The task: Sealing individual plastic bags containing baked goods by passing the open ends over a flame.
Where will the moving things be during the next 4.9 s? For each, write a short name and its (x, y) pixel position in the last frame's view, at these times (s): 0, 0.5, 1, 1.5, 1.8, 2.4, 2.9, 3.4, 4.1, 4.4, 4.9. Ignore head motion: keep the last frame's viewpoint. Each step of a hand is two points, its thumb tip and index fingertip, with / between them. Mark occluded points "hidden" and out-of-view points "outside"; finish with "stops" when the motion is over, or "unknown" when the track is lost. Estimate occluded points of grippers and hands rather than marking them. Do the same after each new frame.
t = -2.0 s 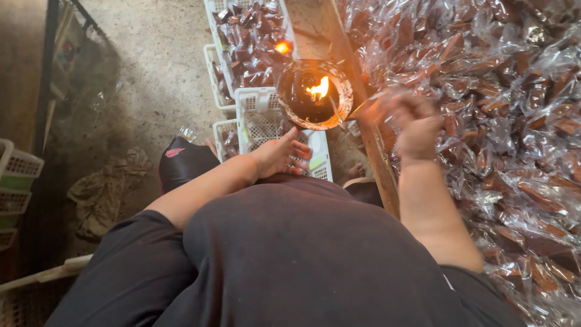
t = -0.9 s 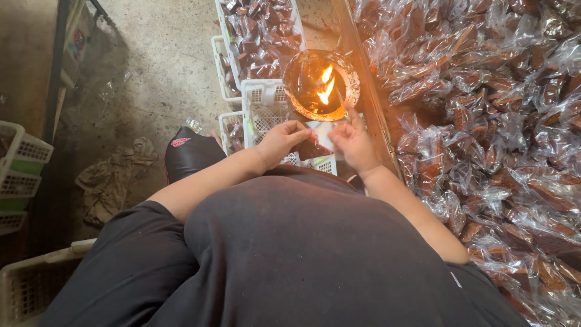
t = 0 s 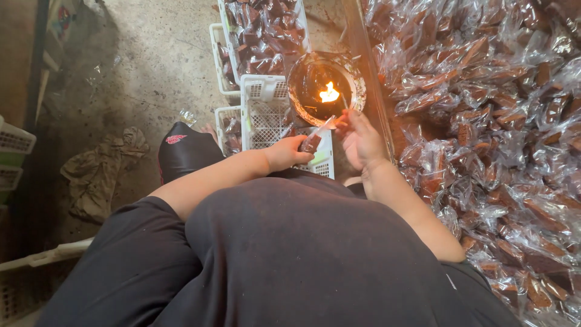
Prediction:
brown cake slice in clear bag: (313, 141) (322, 128) (308, 135) (314, 149) (314, 149) hidden hidden hidden hidden hidden hidden
brown cake slice in clear bag: hidden hidden hidden hidden (404, 146) (324, 141) (321, 145) (314, 142) (313, 142) (329, 128) (321, 135)
left hand: (314, 158)/(309, 151) (315, 139)/(313, 146) (305, 131)/(303, 114) (299, 133)/(285, 125) (304, 139)/(300, 133) (320, 152)/(321, 134) (316, 144)/(313, 137) (311, 142)/(310, 124) (316, 136)/(323, 132) (296, 117)/(298, 104) (311, 145)/(309, 153)
right hand: (348, 114)/(344, 115) (327, 107)/(323, 112) (325, 130)/(327, 135) (370, 127)/(375, 127) (407, 129)/(412, 128) (342, 136)/(344, 125) (337, 138)/(351, 112) (326, 139)/(324, 140) (305, 151)/(305, 148) (323, 124)/(322, 135) (322, 121)/(320, 131)

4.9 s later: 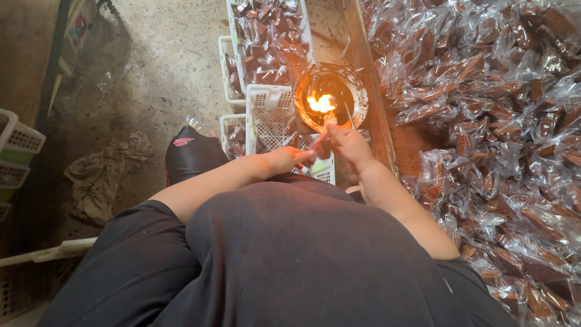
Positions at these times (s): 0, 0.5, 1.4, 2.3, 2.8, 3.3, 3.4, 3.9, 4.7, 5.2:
brown cake slice in clear bag: (324, 141) (312, 162) hidden hidden hidden hidden hidden hidden hidden hidden
brown cake slice in clear bag: hidden hidden (474, 130) (320, 155) (317, 150) (317, 145) (322, 140) (320, 142) (305, 143) (305, 143)
left hand: (314, 151)/(312, 159) (315, 153)/(315, 138) (314, 152)/(311, 142) (323, 159)/(321, 150) (314, 151)/(312, 134) (321, 164)/(318, 161) (321, 157)/(320, 150) (313, 154)/(311, 162) (296, 141)/(284, 134) (306, 146)/(297, 145)
right hand: (326, 126)/(323, 137) (338, 141)/(338, 148) (452, 124)/(472, 124) (337, 150)/(350, 122) (333, 145)/(330, 151) (323, 138)/(320, 138) (325, 131)/(323, 132) (330, 122)/(328, 133) (469, 142)/(478, 142) (432, 148)/(453, 152)

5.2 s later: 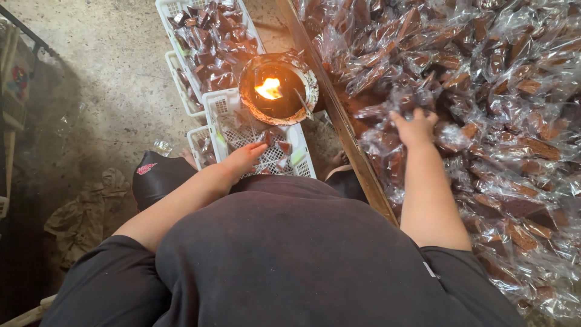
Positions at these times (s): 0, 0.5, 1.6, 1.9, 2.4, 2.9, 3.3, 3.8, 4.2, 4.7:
brown cake slice in clear bag: hidden (443, 91) (279, 137) (279, 145) (282, 150) (279, 148) (276, 140) (282, 131) (283, 146) hidden
left hand: (266, 142)/(260, 142) (267, 142)/(267, 136) (276, 146)/(269, 130) (280, 145)/(277, 141) (277, 142)/(275, 142) (284, 168)/(278, 154) (285, 154)/(282, 150) (274, 151)/(275, 155) (283, 146)/(282, 126) (265, 138)/(255, 129)
right hand: (389, 112)/(412, 111) (430, 92)/(454, 82) (293, 140)/(295, 136) (291, 147)/(286, 134) (299, 135)/(294, 125) (296, 123)/(295, 129) (275, 128)/(275, 130) (279, 108)/(280, 119) (285, 142)/(289, 148) (361, 119)/(357, 104)

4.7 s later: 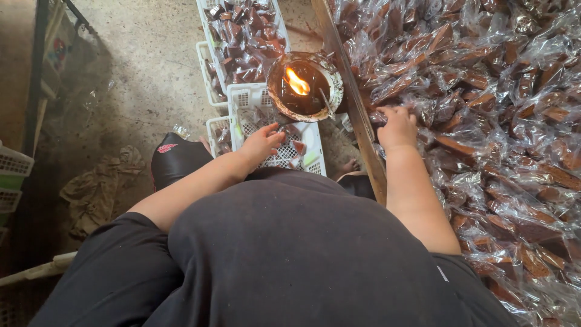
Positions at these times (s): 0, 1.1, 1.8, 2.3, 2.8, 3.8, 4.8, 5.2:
brown cake slice in clear bag: (385, 115) (293, 131) (295, 132) (294, 142) (301, 149) (305, 128) (286, 144) (293, 132)
left hand: (284, 133)/(275, 125) (287, 127)/(287, 123) (294, 138)/(288, 121) (294, 139)/(291, 134) (294, 142)/(293, 137) (302, 144)/(301, 137) (290, 141)/(286, 137) (289, 133)/(280, 132)
right hand: (380, 128)/(378, 113) (322, 126)/(324, 124) (318, 134)/(319, 135) (314, 139)/(314, 135) (314, 137)/(318, 118) (309, 113)/(308, 116) (330, 140)/(330, 112) (385, 131)/(388, 104)

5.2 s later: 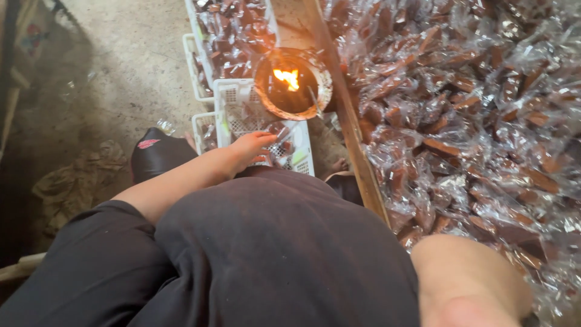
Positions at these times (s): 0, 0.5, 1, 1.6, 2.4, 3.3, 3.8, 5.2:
brown cake slice in clear bag: hidden hidden hidden hidden (400, 117) (282, 135) (280, 145) (283, 147)
left hand: (278, 135)/(269, 134) (280, 137)/(271, 136) (277, 139)/(267, 138) (276, 140)/(272, 140) (276, 139)/(268, 138) (281, 136)/(276, 118) (285, 142)/(283, 137) (289, 148)/(288, 132)
right hand: (375, 138)/(379, 110) (395, 150)/(395, 135) (480, 117)/(465, 101) (468, 103)/(472, 84) (389, 119)/(410, 108) (304, 142)/(308, 139) (299, 147)/(295, 141) (281, 148)/(280, 144)

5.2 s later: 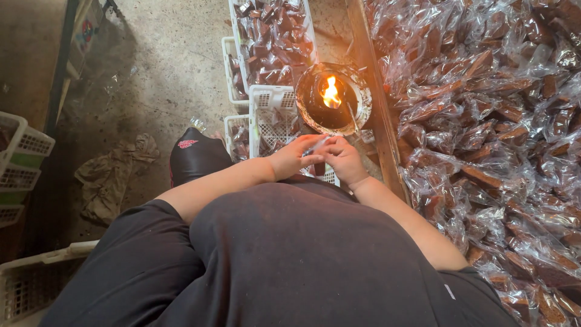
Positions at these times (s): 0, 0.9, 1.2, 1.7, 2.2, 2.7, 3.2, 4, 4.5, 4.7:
brown cake slice in clear bag: (316, 154) (327, 147) (317, 152) (311, 144) hidden hidden hidden hidden hidden hidden
brown cake slice in clear bag: hidden hidden hidden (415, 123) (351, 129) (314, 141) (322, 148) (319, 160) (320, 158) (317, 154)
left hand: (322, 156)/(322, 140) (315, 155)/(312, 164) (313, 151)/(312, 136) (312, 150)/(300, 136) (326, 170)/(324, 124) (315, 155)/(307, 135) (320, 150)/(319, 141) (316, 154)/(313, 150) (313, 161)/(315, 143) (318, 171)/(311, 163)
right hand: (314, 155)/(313, 152) (329, 124)/(328, 134) (324, 156)/(326, 162) (402, 135)/(409, 118) (371, 131)/(371, 133) (327, 151)/(333, 142) (323, 158)/(327, 152) (333, 154)/(353, 122) (332, 152)/(334, 158) (345, 134)/(346, 133)

